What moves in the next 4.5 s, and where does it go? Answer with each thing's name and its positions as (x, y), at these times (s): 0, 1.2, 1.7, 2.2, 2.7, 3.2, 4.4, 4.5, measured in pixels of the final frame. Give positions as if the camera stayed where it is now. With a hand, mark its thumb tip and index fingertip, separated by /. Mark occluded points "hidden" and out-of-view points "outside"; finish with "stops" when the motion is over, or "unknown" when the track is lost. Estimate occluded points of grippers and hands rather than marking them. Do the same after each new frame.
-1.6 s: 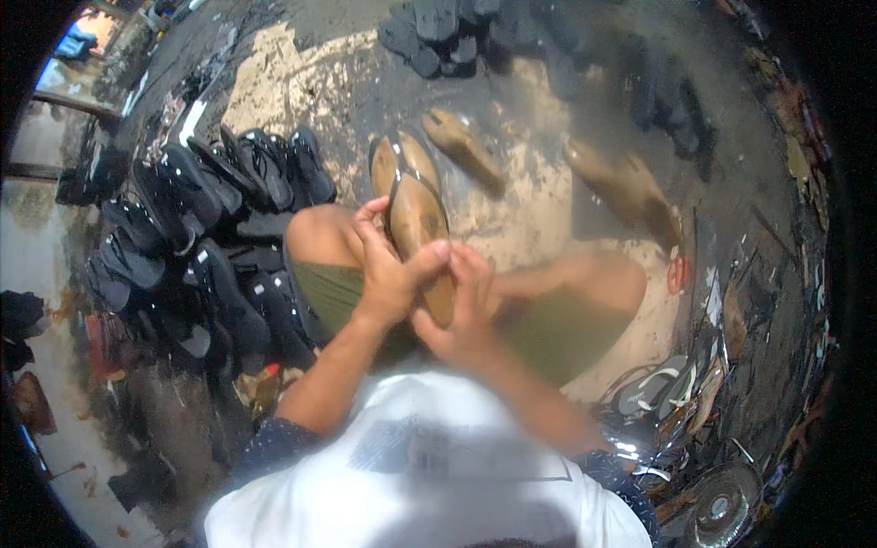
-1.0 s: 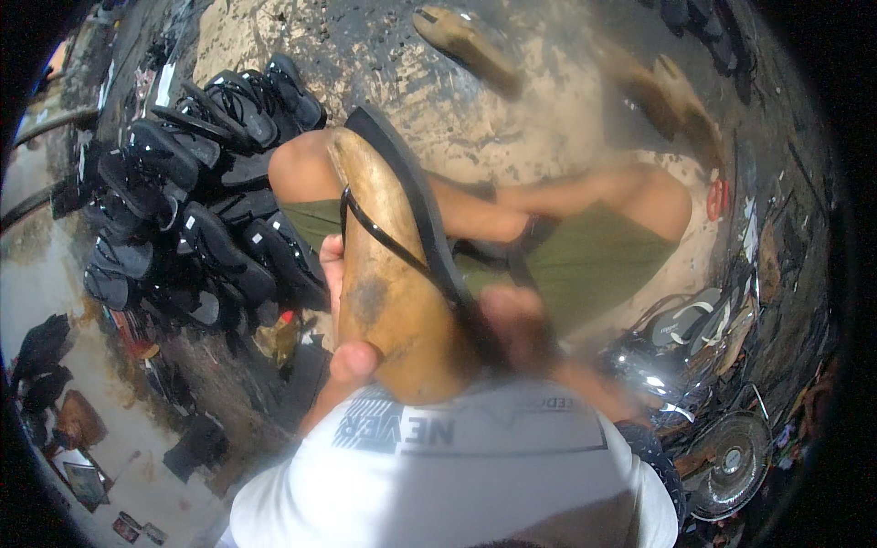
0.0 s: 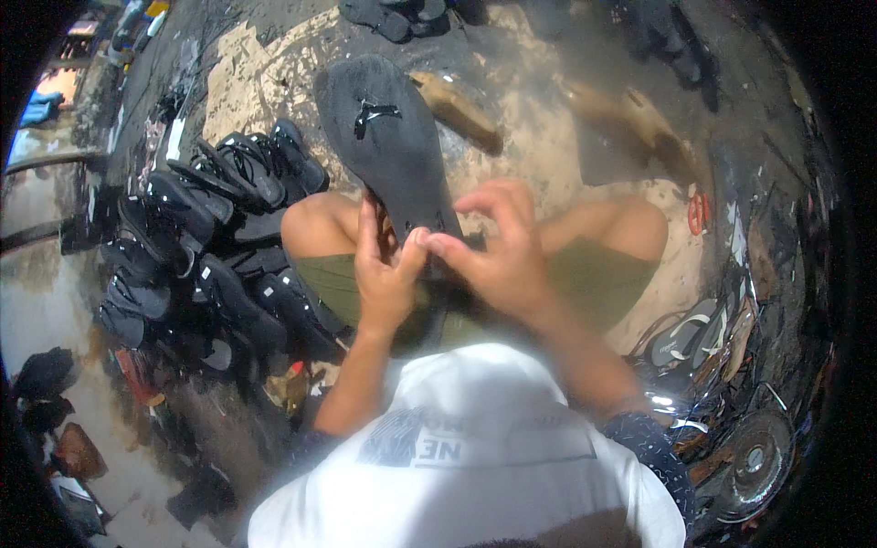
black flip-flop: (391, 171) (100, 252) (120, 305) stops
wooden shoe last: (388, 236) (481, 152) (519, 124) (548, 105) stops
black flip-flop: hidden hidden hidden hidden (680, 24) (402, 174) (438, 287) (440, 289)
black flip-flop: hidden hidden hidden (561, 24) (672, 101) stops
black flip-flop: hidden hidden hidden (534, 66) (528, 43) stops
left hand: (422, 228)/(377, 185) (102, 274)/(97, 267) (126, 282)/(114, 269) (346, 134)/(359, 120) (349, 161)/(364, 133) (337, 124)/(328, 96) (435, 268)/(426, 260) (432, 273)/(422, 265)
right hand: (450, 231)/(467, 193) (495, 202)/(505, 138) (497, 4)/(500, 15) (598, 64)/(612, 63) (712, 56)/(720, 55) (461, 257)/(477, 216) (457, 268)/(452, 236) (456, 269)/(451, 242)

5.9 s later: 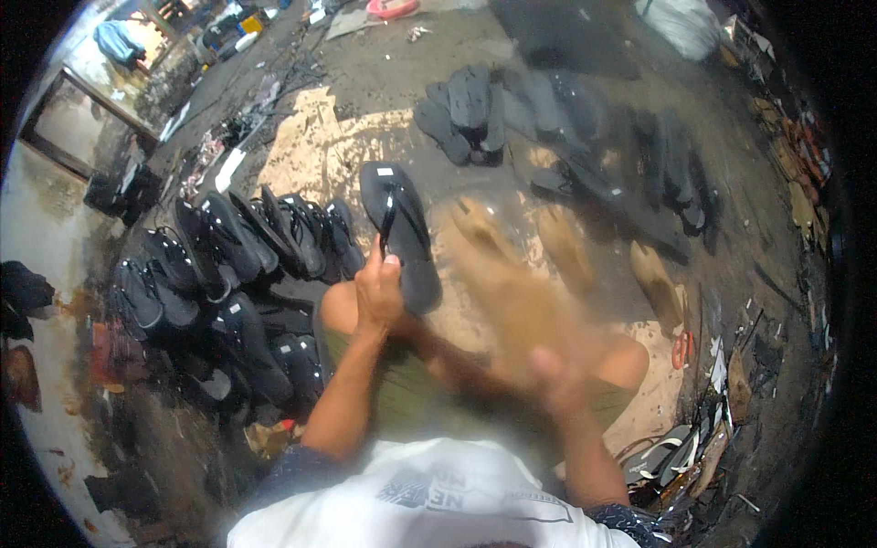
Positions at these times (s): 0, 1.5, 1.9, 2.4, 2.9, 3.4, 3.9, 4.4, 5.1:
wooden shoe last: (518, 304) (419, 262) (461, 289) (461, 391) (446, 391) (423, 360) (433, 329) (440, 306) (546, 278)
black flip-flop: (399, 233) (421, 211) (448, 239) (460, 338) (447, 333) (429, 298) (466, 267) (405, 270) (342, 294)
left hand: (395, 258)/(384, 236) (467, 293)/(382, 218) (492, 337)/(423, 255) (406, 387)/(428, 376) (407, 398)/(411, 385) (369, 356)/(405, 257) (467, 332)/(459, 289) (396, 294)/(405, 266) (457, 446)/(501, 401)
right hand: (535, 350)/(545, 311) (434, 336)/(474, 291) (454, 290)/(465, 232) (490, 312)/(456, 323) (458, 307)/(433, 317) (474, 377)/(408, 374) (494, 341)/(488, 305) (455, 347)/(478, 305) (613, 219)/(622, 187)

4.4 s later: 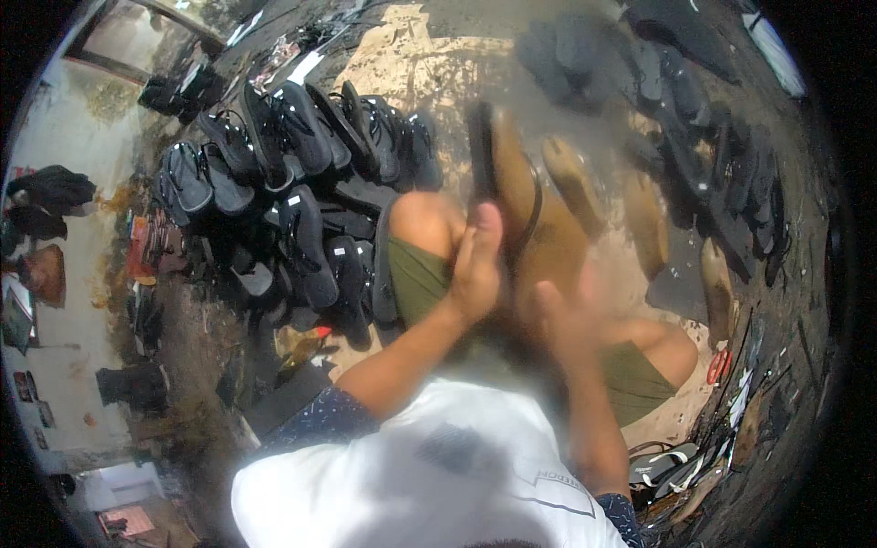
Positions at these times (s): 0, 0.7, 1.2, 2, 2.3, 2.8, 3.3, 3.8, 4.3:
wooden shoe last: (541, 233) (653, 235) (653, 235) (653, 235) (653, 235) (625, 218) (590, 257) (566, 248) (561, 245)
black flip-flop: (491, 192) (416, 206) (377, 215) stops
black flip-flop: (688, 171) (685, 163) (617, 212) (544, 327) (541, 305) (520, 215) (516, 146) (501, 138) (507, 137)
left hand: (483, 213)/(492, 187) (547, 400)/(614, 355) (587, 197)/(608, 142) (534, 290)/(524, 251) (542, 285)/(524, 222) (508, 244)/(499, 214) (497, 197)/(491, 167) (424, 64)/(479, 38) (436, 64)/(484, 45)
right hand: (534, 285)/(561, 247) (693, 205)/(709, 176) (662, 160)/(654, 156) (551, 299)/(554, 286) (560, 277)/(564, 268) (606, 236)/(627, 229) (535, 309)/(570, 272) (519, 320)/(563, 277) (529, 324)/(571, 282)

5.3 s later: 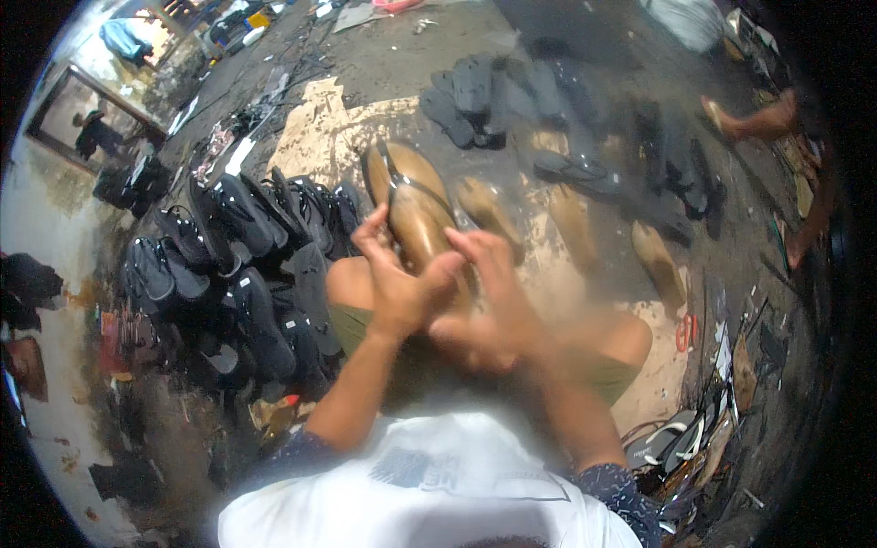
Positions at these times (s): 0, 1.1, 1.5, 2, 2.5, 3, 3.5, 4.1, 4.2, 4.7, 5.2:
wooden shoe last: (422, 226) hidden hidden (395, 256) (554, 224) (538, 232) stops
black flip-flop: (407, 192) (447, 183) (449, 188) (336, 195) (151, 242) (136, 269) (149, 287) stops
black flip-flop: (578, 171) (578, 171) (578, 171) (578, 171) (578, 171) (554, 164) (500, 195) (386, 325) (376, 343) (422, 345) (483, 257)
left hand: (461, 264)/(386, 209) (424, 245)/(438, 208) (445, 259)/(428, 214) (326, 217)/(332, 202) (148, 242)/(139, 226) (138, 259)/(126, 260) (436, 230)/(439, 195) (434, 296)/(445, 273) (432, 297)/(440, 279) (439, 333)/(437, 326) (474, 322)/(442, 257)
right hand: (440, 315)/(459, 230) (459, 283)/(481, 230) (456, 257)/(469, 224) (418, 288)/(427, 253) (558, 256)/(562, 232) (588, 162)/(587, 172) (570, 179)/(563, 168) (468, 288)/(461, 287) (484, 281)/(466, 281) (456, 324)/(457, 307) (495, 253)/(498, 242)

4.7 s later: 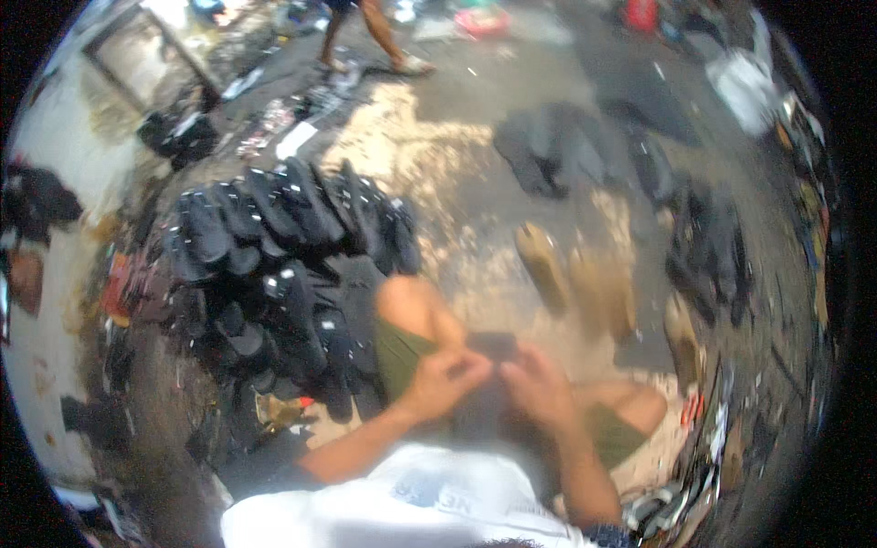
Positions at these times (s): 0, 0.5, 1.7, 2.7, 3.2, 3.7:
wooden shoe last: (589, 292) (589, 292) (499, 297) (484, 378) (378, 380) (439, 403)
black flip-flop: (491, 390) (568, 320) (504, 225) (589, 358) (440, 349) (518, 374)
left hand: (477, 372)/(476, 365) (512, 367)/(499, 301) (417, 158)/(469, 137) (477, 406)/(455, 319) (364, 339)/(413, 321) (462, 427)/(437, 338)
right hand: (498, 367)/(499, 350) (548, 307)/(550, 295) (495, 370)/(535, 331) (541, 386)/(530, 388) (561, 433)/(544, 453) (487, 412)/(456, 421)

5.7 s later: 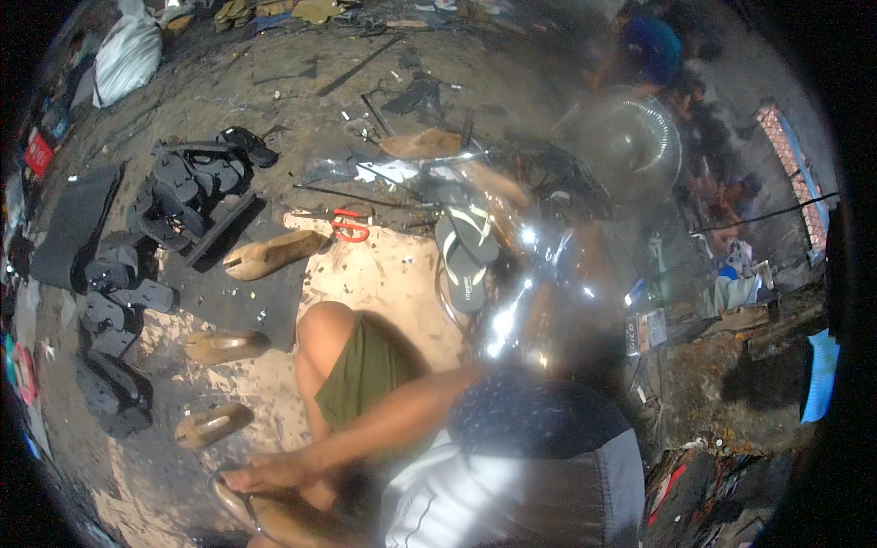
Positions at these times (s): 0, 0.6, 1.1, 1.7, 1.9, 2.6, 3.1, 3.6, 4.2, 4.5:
wooden shoe last: (288, 521) (286, 513) (290, 513) (315, 518) (303, 527) outside outside outside (265, 547) hidden
black flip-flop: (240, 504) (238, 497) (241, 495) (251, 486) (265, 509) (253, 523) (306, 529) (305, 532) (230, 519) (228, 495)
left hand: (267, 478)/(228, 466) (261, 469)/(228, 457) (256, 475)/(226, 460) outside/(265, 528) (373, 539)/(265, 533) outside/(227, 526) outside outside outside/(208, 513) (277, 513)/(251, 493)
right hand: (228, 478)/(232, 497) (227, 472)/(232, 491) (227, 471)/(239, 500) (248, 493)/(273, 501) (236, 494)/(279, 501) (299, 482)/(313, 488) (368, 515)/(365, 511) (364, 511)/(399, 507) (307, 510)/(280, 512) (306, 505)/(267, 472)

